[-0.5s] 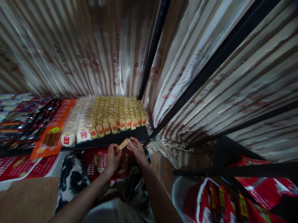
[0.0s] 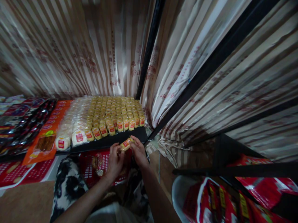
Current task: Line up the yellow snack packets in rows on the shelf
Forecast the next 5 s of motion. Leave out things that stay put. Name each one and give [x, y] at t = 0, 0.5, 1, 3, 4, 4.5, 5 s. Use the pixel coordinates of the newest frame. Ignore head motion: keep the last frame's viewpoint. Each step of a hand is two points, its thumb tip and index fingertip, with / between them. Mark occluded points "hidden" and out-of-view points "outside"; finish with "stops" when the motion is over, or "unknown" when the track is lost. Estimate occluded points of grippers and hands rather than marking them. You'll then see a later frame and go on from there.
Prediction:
yellow snack packet: [126, 144] [131, 142] [134, 132] [143, 124] stops
left hand: [122, 151]/[122, 149] [129, 142]/[127, 134] [134, 131]/[134, 129] [142, 132]/[145, 128] [113, 156]/[114, 158] [114, 157]/[116, 161] [115, 156]/[118, 156]
right hand: [130, 141]/[131, 136] [131, 140]/[133, 130] [140, 139]/[141, 131] [136, 137]/[134, 129] unknown

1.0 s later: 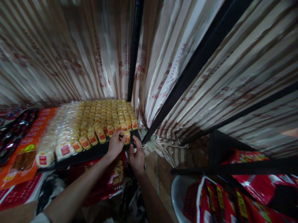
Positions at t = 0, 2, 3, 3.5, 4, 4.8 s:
yellow snack packet: [126, 138] [135, 127] stops
left hand: [125, 136]/[125, 134] [134, 136]/[137, 132] [106, 164]/[108, 166] [108, 165]/[111, 169] [108, 165]/[111, 164] [112, 163]/[114, 156]
right hand: [132, 145]/[133, 136] [129, 142]/[126, 134] unknown

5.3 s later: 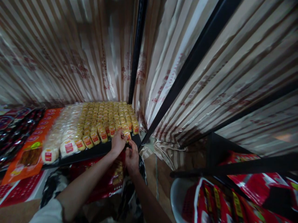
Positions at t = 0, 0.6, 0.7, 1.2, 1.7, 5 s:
yellow snack packet: [127, 136] [130, 130] stops
left hand: [125, 136]/[124, 131] [130, 131]/[128, 125] [130, 131]/[127, 125] [128, 133]/[129, 131] [129, 135]/[131, 130] [113, 157]/[115, 157]
right hand: [129, 149]/[128, 141] [131, 142]/[130, 134] [131, 142]/[131, 133] [129, 139]/[130, 133] [129, 138]/[131, 131] unknown

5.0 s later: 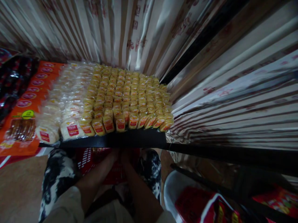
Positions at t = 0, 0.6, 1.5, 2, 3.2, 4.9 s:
yellow snack packet: hidden hidden [126, 160] [146, 146] [160, 126] [158, 127]

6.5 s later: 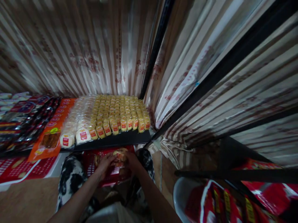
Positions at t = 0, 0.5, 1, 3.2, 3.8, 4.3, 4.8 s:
yellow snack packet: [120, 155] [127, 149] [132, 130] [135, 126] stops
left hand: [118, 155]/[116, 155] [123, 153]/[122, 146] [132, 131]/[130, 128] [119, 152]/[121, 153] unknown
right hand: [122, 153]/[121, 154] [127, 150]/[128, 147] [139, 139]/[138, 134] unknown

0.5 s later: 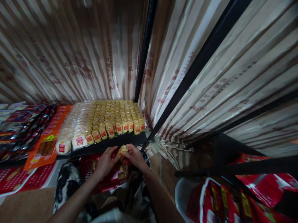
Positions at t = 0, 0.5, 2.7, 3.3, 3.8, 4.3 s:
yellow snack packet: [122, 151] [127, 133] [131, 129] stops
left hand: [119, 156]/[118, 149] [127, 133]/[126, 131] [116, 155]/[118, 157] unknown
right hand: [123, 152]/[124, 149] [134, 141]/[133, 136] unknown

